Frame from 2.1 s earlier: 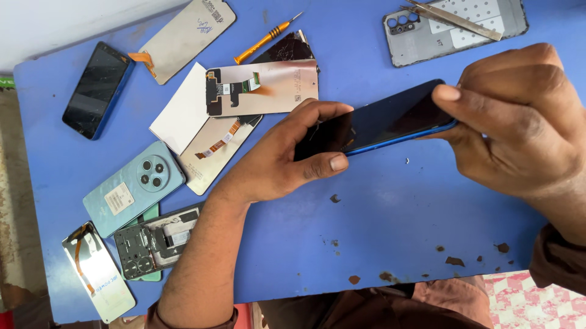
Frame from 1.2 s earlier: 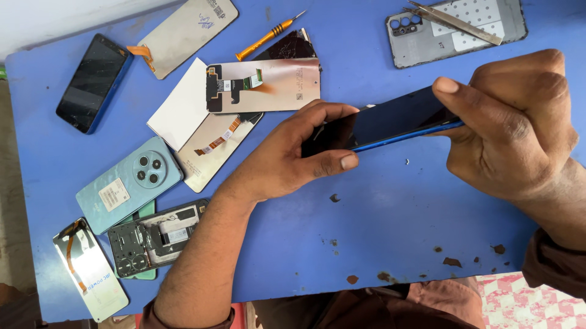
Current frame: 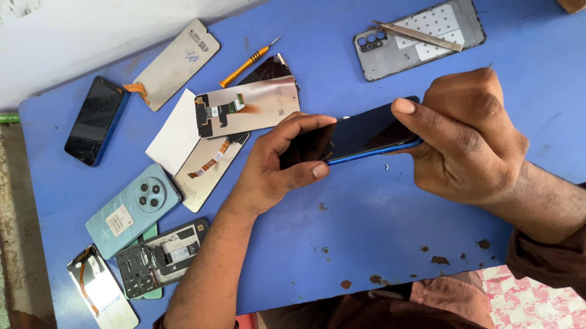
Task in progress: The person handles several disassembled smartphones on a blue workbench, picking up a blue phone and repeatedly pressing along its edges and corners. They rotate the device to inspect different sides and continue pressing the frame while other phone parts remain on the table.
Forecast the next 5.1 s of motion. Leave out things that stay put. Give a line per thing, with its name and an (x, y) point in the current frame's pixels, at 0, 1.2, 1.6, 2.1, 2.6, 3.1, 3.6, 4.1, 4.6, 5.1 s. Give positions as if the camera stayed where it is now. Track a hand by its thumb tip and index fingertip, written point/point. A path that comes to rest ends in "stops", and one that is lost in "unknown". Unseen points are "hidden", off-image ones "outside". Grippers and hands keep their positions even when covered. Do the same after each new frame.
blue smartphone with black patterned back: (353, 137) (331, 136) (334, 132) (331, 136) (333, 139) (337, 136) (339, 135) (340, 135) (340, 136) (337, 105)
left hand: (330, 174)/(332, 126) (334, 159)/(323, 154) (339, 166)/(319, 142) (334, 175)/(324, 140) (328, 169)/(333, 148) (336, 168)/(337, 142) (341, 167)/(338, 144) (345, 166)/(340, 144) (343, 164)/(341, 142) (340, 160)/(320, 115)
right hand: (409, 107)/(401, 105) (364, 125)/(365, 113) (385, 114)/(373, 99) (391, 112)/(374, 104) (384, 118)/(366, 104) (382, 123)/(363, 101) (381, 122)/(363, 106) (372, 114)/(357, 106) (369, 112)/(356, 105) (398, 98)/(404, 56)

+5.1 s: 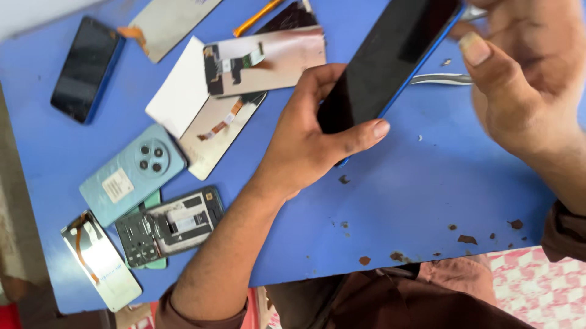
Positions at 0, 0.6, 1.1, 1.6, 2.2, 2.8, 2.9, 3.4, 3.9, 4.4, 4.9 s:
blue smartphone with black patterned back: (385, 64) (411, 62) (403, 83) (403, 98) (399, 106) (397, 124) (394, 120) (389, 109) (393, 111) (399, 106) (399, 105)
left hand: (384, 129)/(356, 77) (397, 138)/(350, 59) (389, 121)/(353, 71) (377, 114)/(344, 84) (374, 109)/(338, 86) (354, 118)/(346, 90) (356, 116)/(345, 89) (354, 117)/(341, 85) (357, 120)/(344, 89) (351, 101)/(348, 88) (341, 91)/(347, 88)
right hand: (467, 57)/(482, 4) (540, 22)/(478, 4) (519, 65)/(465, 65) (514, 90)/(447, 92) (501, 114)/(438, 97) (463, 131)/(429, 104) (461, 129)/(427, 100) (459, 106)/(438, 75) (455, 122)/(435, 86) (471, 83)/(445, 97) (476, 74)/(449, 97)

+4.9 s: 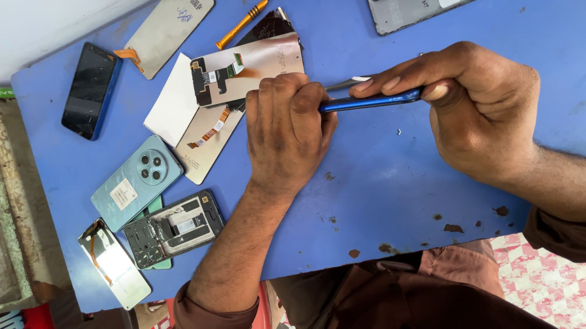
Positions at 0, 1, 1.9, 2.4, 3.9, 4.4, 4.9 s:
blue smartphone with black patterned back: (366, 101) (351, 86) (295, 74) (312, 75) (358, 156) (355, 167) (357, 170)
left hand: (320, 94)/(317, 90) (302, 112)/(281, 38) (276, 87)/(226, 46) (326, 123)/(225, 36) (365, 214)/(368, 126) (358, 232)/(373, 133) (354, 236)/(376, 131)
right hand: (427, 66)/(403, 90) (399, 69)/(410, 67) (435, 44)/(407, 56) (406, 69)/(405, 48) (398, 119)/(391, 115) (399, 127)/(387, 134) (400, 120)/(377, 128)

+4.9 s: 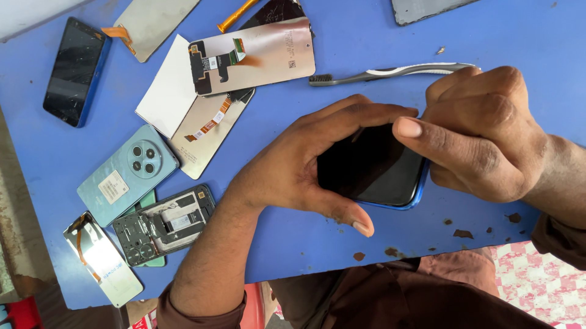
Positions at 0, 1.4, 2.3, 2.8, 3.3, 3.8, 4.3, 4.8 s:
blue smartphone with black patterned back: (371, 167) (355, 155) (351, 160) (349, 166) (350, 168) (351, 165) (359, 194) (365, 200)
left hand: (366, 240)/(395, 124) (370, 218)/(375, 113) (375, 213)/(382, 124) (384, 211)/(389, 129) (377, 215)/(389, 131) (378, 211)/(392, 131) (348, 252)/(390, 154) (349, 259)/(394, 163)
right hand: (418, 112)/(398, 122) (400, 167)/(408, 165) (429, 142)/(401, 143) (413, 142)/(396, 150) (428, 156)/(399, 149) (392, 162)/(418, 135) (406, 163)/(429, 159) (428, 146)/(418, 155)

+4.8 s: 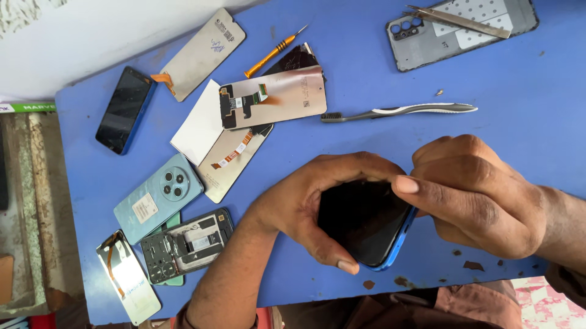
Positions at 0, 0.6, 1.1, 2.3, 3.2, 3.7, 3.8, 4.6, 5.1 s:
blue smartphone with black patterned back: (364, 219) (369, 217) (371, 216) (359, 158) (351, 156) (379, 171) (382, 168) (368, 161) (373, 170)
left hand: (350, 273)/(391, 188) (354, 268)/(388, 180) (359, 269)/(390, 178) (386, 174)/(358, 137) (385, 190)/(321, 124) (406, 229)/(353, 131) (412, 227)/(353, 132) (411, 193)/(337, 123) (420, 194)/(341, 137)
right hand: (421, 175)/(403, 179) (429, 166)/(402, 161) (420, 166)/(403, 155) (415, 140)/(387, 142) (404, 187)/(378, 134) (423, 217)/(390, 115) (427, 209)/(392, 113) (428, 177)/(379, 130) (438, 173)/(382, 149)

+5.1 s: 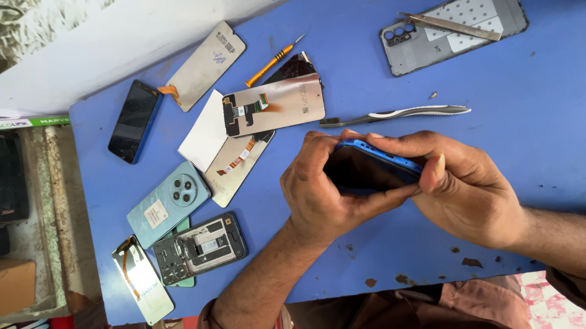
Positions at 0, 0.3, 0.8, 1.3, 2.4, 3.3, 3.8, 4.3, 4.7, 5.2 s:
blue smartphone with black patterned back: (371, 167) (360, 166) (364, 164) (365, 164) (361, 168) (357, 160) (346, 112) (331, 138) (330, 142) (324, 143)
left hand: (419, 189)/(338, 136) (404, 192)/(330, 130) (407, 186)/(338, 128) (400, 182)/(351, 136) (389, 172)/(355, 131) (382, 183)/(358, 123) (300, 129)/(259, 80) (239, 121)/(279, 109) (251, 123)/(281, 118) (244, 109)/(277, 110)
right hand: (434, 168)/(379, 146) (427, 175)/(392, 139) (419, 169)/(406, 119) (411, 156)/(412, 97) (403, 151)/(393, 129) (416, 145)/(386, 121) (450, 105)/(419, 85) (424, 142)/(412, 119) (423, 153)/(407, 129) (422, 165)/(402, 135)

